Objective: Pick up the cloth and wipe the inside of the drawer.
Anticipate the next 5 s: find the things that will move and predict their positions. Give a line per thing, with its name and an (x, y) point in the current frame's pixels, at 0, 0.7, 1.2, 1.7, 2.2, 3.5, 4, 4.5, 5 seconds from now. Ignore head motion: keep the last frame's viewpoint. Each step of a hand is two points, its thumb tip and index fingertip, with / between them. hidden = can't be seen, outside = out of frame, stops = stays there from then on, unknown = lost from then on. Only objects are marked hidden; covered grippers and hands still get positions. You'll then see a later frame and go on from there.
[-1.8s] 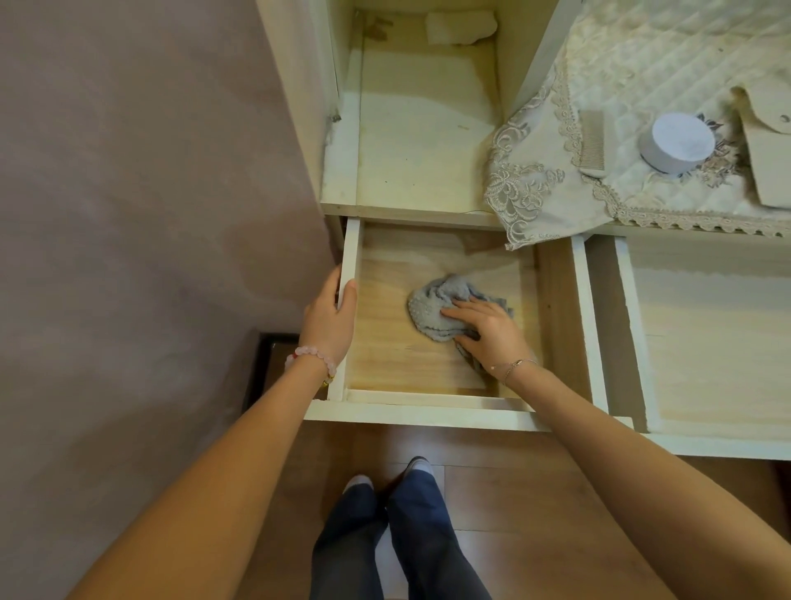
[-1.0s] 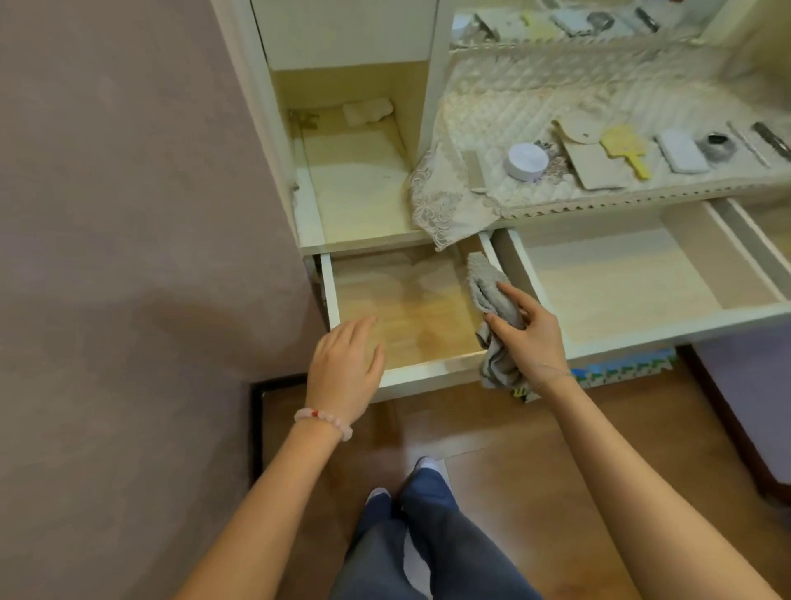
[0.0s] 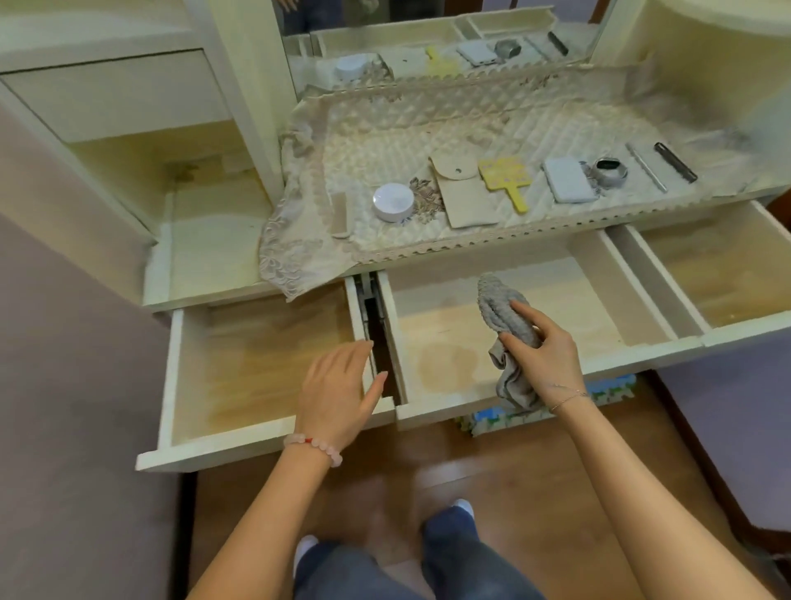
grey cleaning cloth: (510, 340) (499, 318) (477, 307) (474, 309) (469, 309) (450, 303) (542, 283) (566, 293) (532, 314)
left hand: (383, 371)/(368, 349) (408, 316)/(377, 291) (397, 309)/(378, 301) (392, 305)/(383, 300) (393, 308)/(391, 313) (392, 308)/(386, 303) (394, 307)/(385, 299) (395, 314)/(386, 307) (395, 322)/(388, 321)
right hand: (503, 332)/(512, 300) (486, 301)/(489, 281) (479, 300)/(479, 281) (465, 319)/(467, 294) (454, 309)/(456, 285) (444, 298)/(438, 280) (536, 276)/(538, 261) (556, 289)/(558, 272) (520, 314)/(520, 294)

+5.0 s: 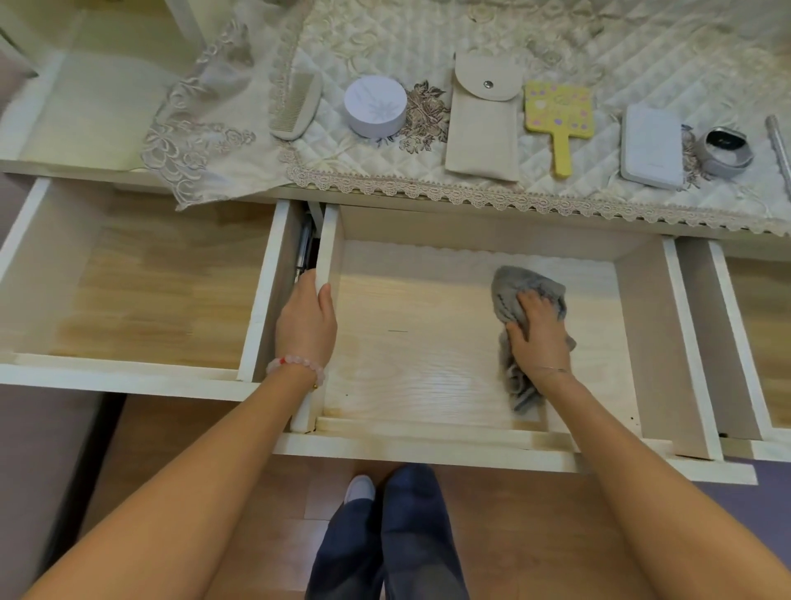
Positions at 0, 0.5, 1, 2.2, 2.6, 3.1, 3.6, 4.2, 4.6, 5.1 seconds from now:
grey cleaning cloth: (526, 324) (393, 314) (446, 336) (380, 357) (405, 373) (589, 374) (481, 383) (377, 380) (380, 379) (460, 357)
right hand: (510, 320)/(521, 293) (376, 325)/(377, 297) (437, 340)/(429, 319) (374, 374)/(353, 353) (411, 389)/(386, 380) (600, 386)/(569, 372) (485, 393)/(453, 377) (366, 389)/(336, 384) (369, 397)/(346, 383) (449, 383)/(442, 338)

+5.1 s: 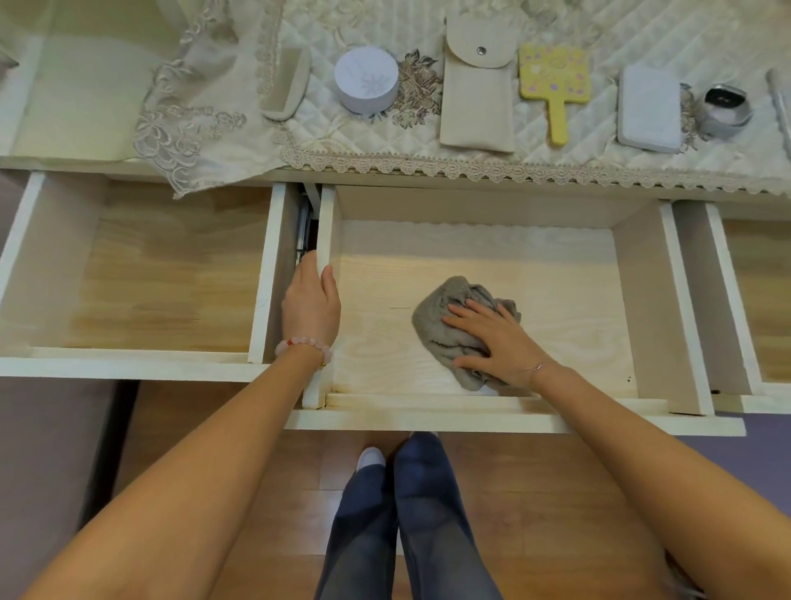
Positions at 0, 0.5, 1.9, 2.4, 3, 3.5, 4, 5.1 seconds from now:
grey cleaning cloth: (461, 330) (467, 324) outside outside outside outside outside outside
left hand: (326, 265)/(323, 259) (327, 264)/(320, 257) (702, 483)/(652, 402) outside outside (744, 276)/(722, 226) (709, 277)/(685, 257) (710, 282)/(692, 265)
right hand: (451, 355)/(443, 312) (474, 326)/(462, 302) outside outside outside outside outside (789, 276)/(781, 253)

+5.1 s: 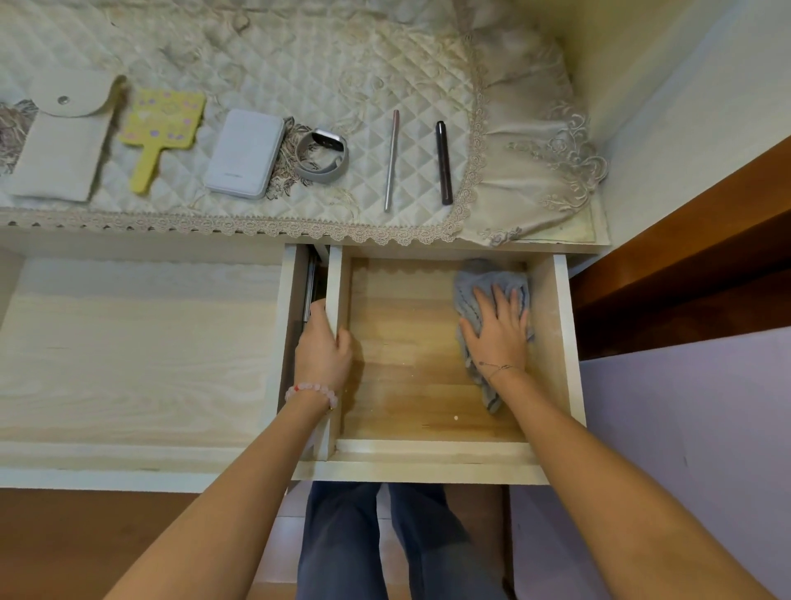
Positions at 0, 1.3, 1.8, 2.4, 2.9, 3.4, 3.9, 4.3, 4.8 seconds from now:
grey cleaning cloth: (489, 319) (381, 311) (466, 317) (490, 340) (381, 346) (500, 354) (490, 373) (381, 371) (495, 375)
left hand: (336, 326)/(328, 308) (354, 318)/(333, 296) (351, 316)/(330, 296) (350, 318)/(329, 296) (343, 314)/(335, 298) stops
right hand: (465, 315)/(476, 289) (365, 307)/(361, 284) (464, 304)/(465, 278) (476, 339)/(482, 310) (370, 356)/(363, 324) (493, 347)/(498, 316) (480, 379)/(476, 343) (374, 382)/(357, 362) (507, 381)/(478, 357)

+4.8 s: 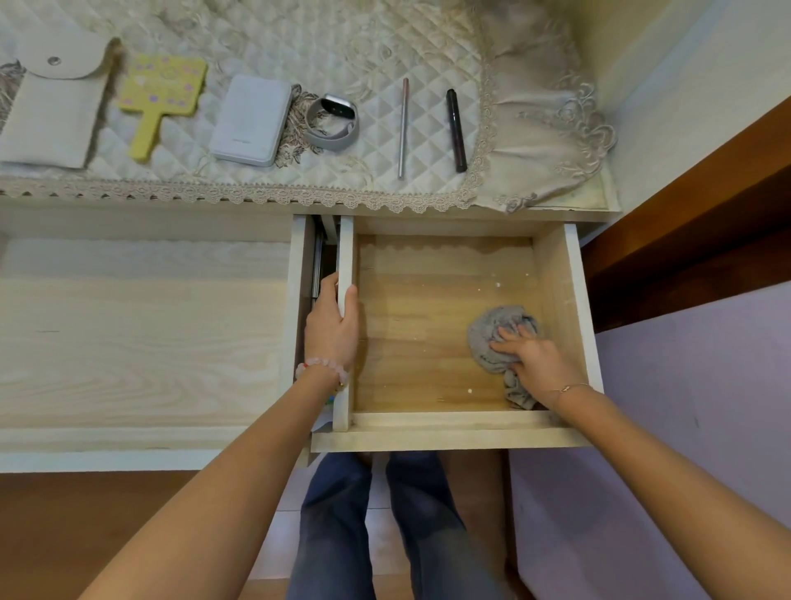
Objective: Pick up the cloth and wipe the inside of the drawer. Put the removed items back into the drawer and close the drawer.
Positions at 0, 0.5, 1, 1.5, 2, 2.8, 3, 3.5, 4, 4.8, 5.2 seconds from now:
grey cleaning cloth: (506, 348) (454, 363) (403, 373) (490, 365) (471, 298) (461, 318) (468, 323) (488, 323) (361, 343) hidden hidden
left hand: (351, 285)/(343, 273) (351, 285)/(344, 272) (352, 285)/(345, 270) (351, 285)/(344, 271) (350, 285)/(343, 271) (351, 284)/(344, 273) (347, 295)/(338, 272) (303, 347)/(283, 305) (82, 542)/(15, 479) unknown
right hand: (518, 353)/(488, 332) (457, 368)/(429, 352) (399, 393)/(378, 387) (487, 373)/(472, 368) (469, 280)/(457, 269) (457, 299)/(448, 283) (470, 295)/(460, 273) (487, 276)/(479, 240) (322, 284)/(288, 249) unknown

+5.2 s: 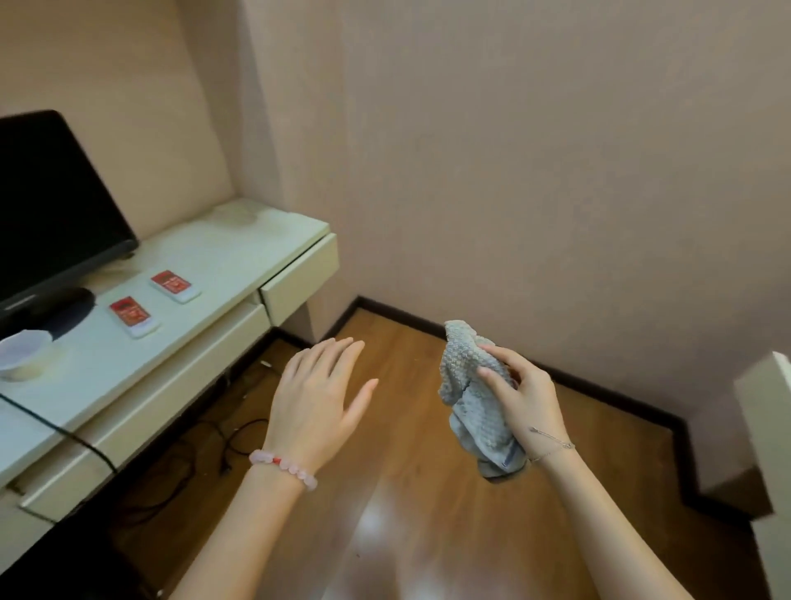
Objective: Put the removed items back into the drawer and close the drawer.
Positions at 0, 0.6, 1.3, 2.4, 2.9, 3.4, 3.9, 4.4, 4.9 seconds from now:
grey cleaning cloth: (480, 401) (363, 251) (262, 202) (215, 197) (205, 201) (212, 203) (207, 191) (242, 255) (242, 257)
left hand: (369, 378)/(356, 351) (288, 253)/(271, 250) (224, 203)/(212, 204) (190, 175)/(195, 177) (172, 200)/(179, 200) (181, 201)/(183, 205) (174, 187)/(176, 189) (233, 283)/(234, 282) (227, 274)/(226, 283)
right hand: (479, 367)/(474, 348) (355, 234)/(348, 224) (253, 191)/(245, 182) (214, 180)/(207, 195) (219, 184)/(219, 185) (222, 178)/(215, 176) (218, 168)/(211, 163) (269, 242)/(267, 245) (260, 239)/(267, 251)

